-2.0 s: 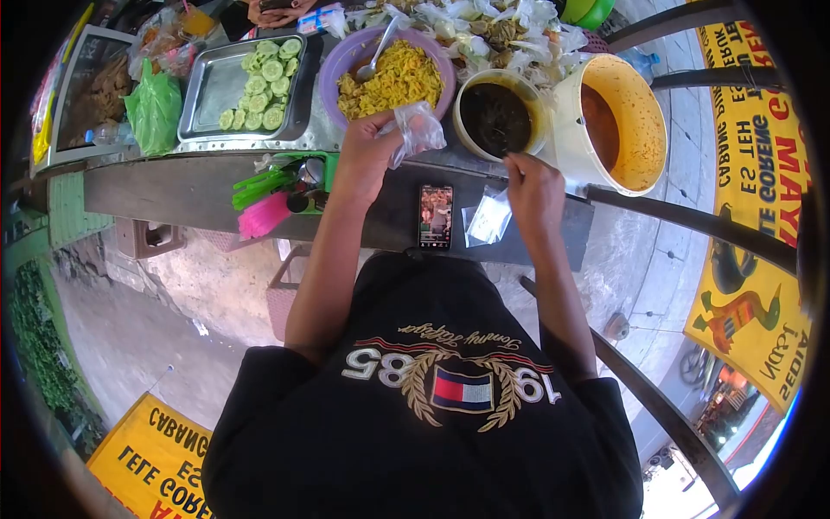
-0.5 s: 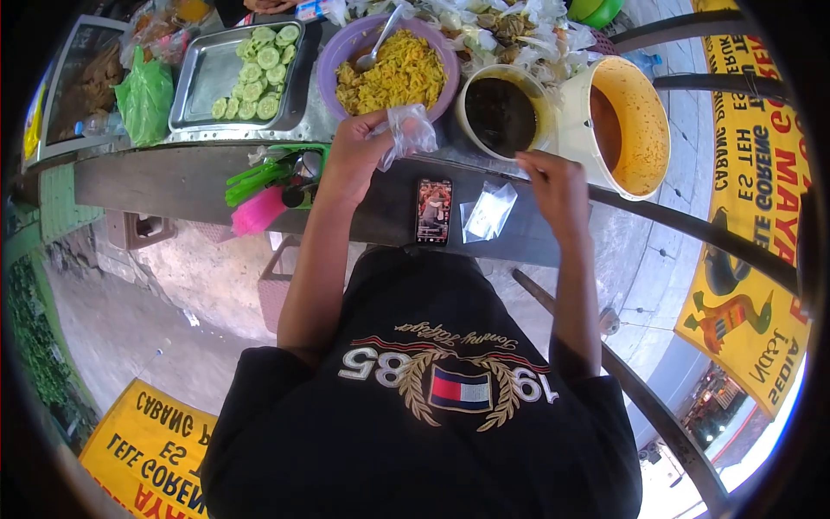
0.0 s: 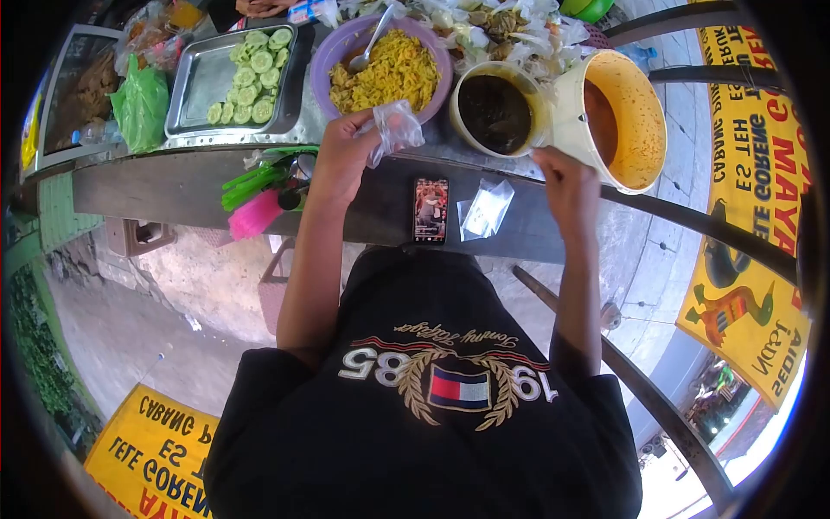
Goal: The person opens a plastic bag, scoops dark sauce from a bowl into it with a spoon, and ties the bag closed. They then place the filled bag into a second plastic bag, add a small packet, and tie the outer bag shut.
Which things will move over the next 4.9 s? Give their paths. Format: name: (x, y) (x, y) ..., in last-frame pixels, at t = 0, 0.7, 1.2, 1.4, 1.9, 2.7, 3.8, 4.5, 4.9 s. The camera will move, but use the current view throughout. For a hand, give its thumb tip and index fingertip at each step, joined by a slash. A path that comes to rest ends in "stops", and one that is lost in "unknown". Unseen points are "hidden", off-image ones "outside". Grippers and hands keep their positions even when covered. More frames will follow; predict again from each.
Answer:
metal sauce spoon: (521, 148) (506, 135) (513, 143) (513, 118) (511, 123) (520, 125) (563, 124) hidden hidden
small clear plastic bag: (396, 130) (430, 128) (433, 125) (438, 125) (426, 121) (436, 122) (496, 89) (457, 101) (429, 120)
left hand: (395, 120)/(400, 112) (432, 117)/(436, 108) (436, 114)/(438, 108) (441, 114)/(442, 108) (429, 111)/(431, 103) (437, 113)/(441, 106) (501, 88)/(500, 73) (440, 90)/(467, 80) (410, 105)/(435, 90)
right hand: (537, 159)/(537, 149) (543, 145)/(539, 145) (534, 139)/(534, 138) (526, 126)/(528, 122) (541, 134)/(542, 128) (539, 137)/(542, 136) (588, 154)/(594, 148) (494, 118)/(479, 121) (462, 121)/(451, 126)

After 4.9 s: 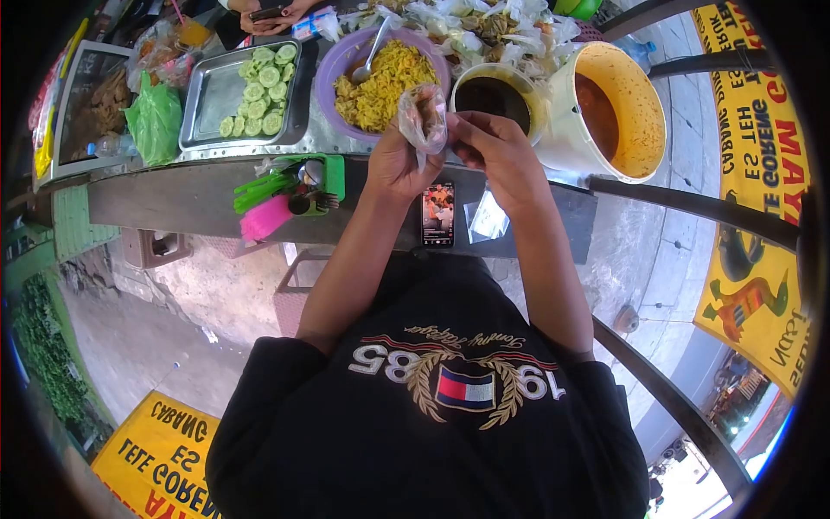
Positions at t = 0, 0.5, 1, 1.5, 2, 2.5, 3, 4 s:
small clear plastic bag: (423, 119) (468, 140) (481, 110) (525, 146) (471, 147) (476, 139) (476, 150) (436, 157)
left hand: (404, 106)/(427, 91) (440, 139)/(443, 126) (428, 124)/(421, 110) (518, 186)/(501, 176) (470, 148)/(465, 176) (467, 164)/(449, 166) (483, 138)/(474, 156) (453, 181)/(447, 166)
right hand: (452, 117)/(443, 124) (498, 118)/(500, 110) (517, 110)/(540, 84) (545, 106)/(542, 111) (476, 136)/(480, 141) (479, 138)/(475, 118) (484, 136)/(480, 123) (445, 148)/(446, 134)

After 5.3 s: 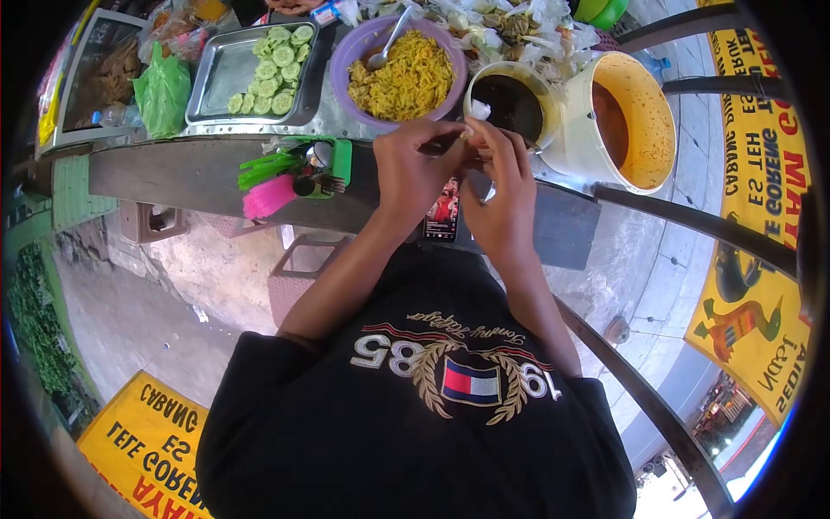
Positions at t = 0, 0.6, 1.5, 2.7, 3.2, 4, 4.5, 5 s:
small clear plastic bag: (473, 123) (503, 139) (469, 141) hidden hidden hidden hidden hidden
small clear plastic bag: (519, 215) (519, 215) (519, 215) (519, 215) (499, 198) (498, 195) (474, 211) (468, 221)
left hand: (462, 138)/(464, 125) (484, 158)/(488, 135) (464, 128)/(463, 122) (466, 66)/(467, 73) (394, 162)/(403, 170) (521, 238)/(515, 248) (501, 252)/(498, 253) (507, 254)/(493, 254)
right hand: (471, 165)/(477, 122) (497, 155)/(536, 108) (477, 152)/(485, 144) (519, 210)/(528, 209) (499, 196)/(508, 205) (516, 249)/(518, 246) (508, 260)/(511, 253) (497, 264)/(503, 254)

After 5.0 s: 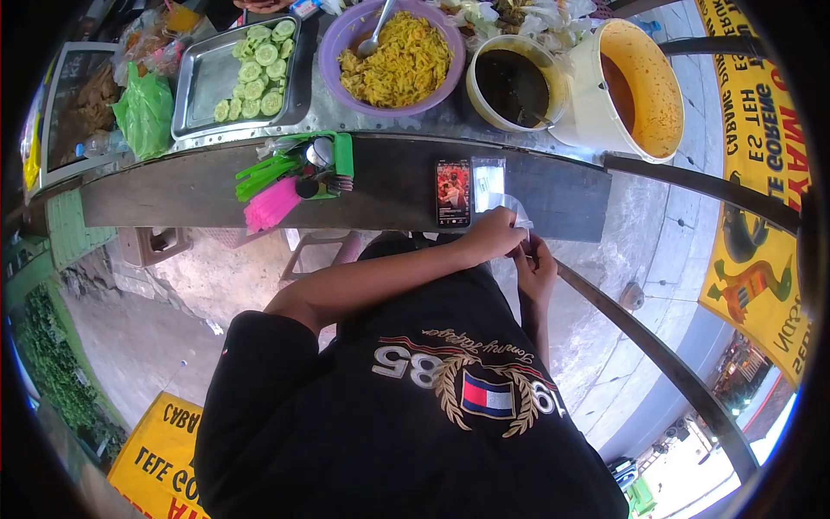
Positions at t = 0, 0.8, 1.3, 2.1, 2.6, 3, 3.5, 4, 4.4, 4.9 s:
metal sauce spoon: (537, 118) (537, 118) (537, 118) (537, 118) (537, 118) (537, 118) (548, 115) (530, 90) (524, 105) (541, 100)
small clear plastic bag: (517, 218) (516, 206) (529, 204) (537, 245) (535, 238) (501, 177) (441, 118) (459, 90) (469, 79) (481, 73)
left hand: (528, 235)/(512, 237) (524, 227)/(521, 235) (539, 232)/(515, 233) (529, 240)/(544, 225) (538, 236)/(543, 235) (503, 176)/(512, 169) (437, 122)/(443, 106) (456, 91)/(460, 76) (461, 74)/(469, 64) (477, 68)/(484, 54)
right hand: (518, 246)/(523, 235) (532, 238)/(537, 227) (546, 231)/(546, 239) (539, 244)/(546, 221) (553, 231)/(556, 221) (572, 163)/(570, 164) (562, 122)/(565, 122) (550, 101)/(551, 99) (550, 107)/(549, 107) (557, 107)/(557, 106)

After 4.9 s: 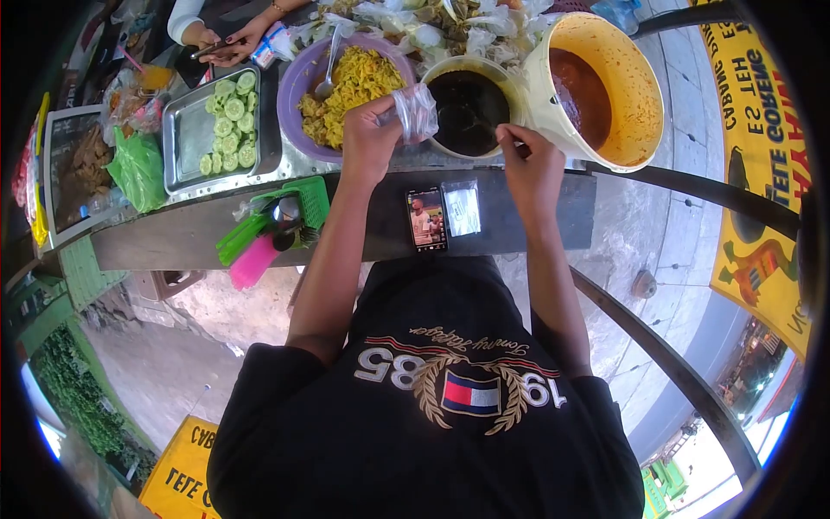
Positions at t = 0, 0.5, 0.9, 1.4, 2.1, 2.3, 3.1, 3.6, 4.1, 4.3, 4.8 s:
metal sauce spoon: (488, 127) (504, 125) (503, 110) (512, 119) (495, 137) hidden hidden hidden hidden hidden hidden
small clear plastic bag: (415, 114) (442, 117) (460, 100) (473, 100) (444, 100) (450, 115) (437, 139) (428, 182) (471, 201) (445, 192) (433, 193)
left hand: (411, 110)/(418, 92) (439, 119)/(445, 103) (465, 107)/(466, 87) (478, 105)/(477, 85) (423, 92)/(446, 78) (437, 104)/(467, 104) (387, 157)/(380, 147) (445, 193)/(444, 210) (450, 238)/(444, 229) (426, 216)/(416, 215) (435, 186)/(443, 209)
right hand: (504, 133)/(506, 130) (542, 132)/(542, 135) (518, 125)/(526, 117) (535, 144)/(537, 130) (516, 144)/(526, 141) (482, 130)/(468, 127) (503, 154)/(543, 122) (424, 201)/(430, 195) (508, 170)/(496, 173) (448, 190)/(443, 173) (436, 196)/(426, 182)

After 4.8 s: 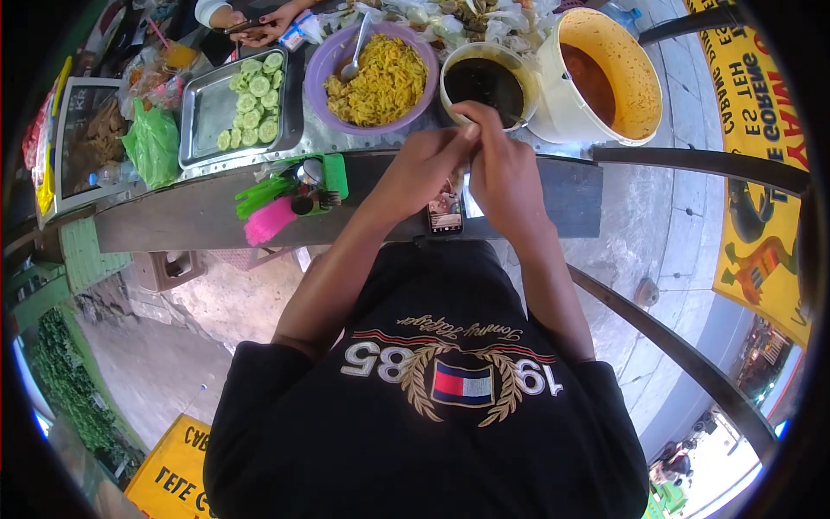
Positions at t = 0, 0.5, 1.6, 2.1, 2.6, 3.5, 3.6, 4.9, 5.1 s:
small clear plastic bag: (467, 135) (468, 125) (510, 135) (478, 97) (480, 116) outside hidden hidden hidden
left hand: (468, 129)/(472, 159) (466, 147)/(470, 142) (504, 143)/(516, 124) (460, 117)/(464, 105) (481, 146)/(483, 133) outside outside (366, 331)/(368, 328) (368, 365)/(376, 361)
right hand: (472, 134)/(464, 117) (490, 118)/(495, 117) (540, 115)/(530, 134) (482, 142)/(490, 72) (506, 125)/(525, 66) (644, 102)/(653, 98) (670, 122)/(679, 114) outside outside

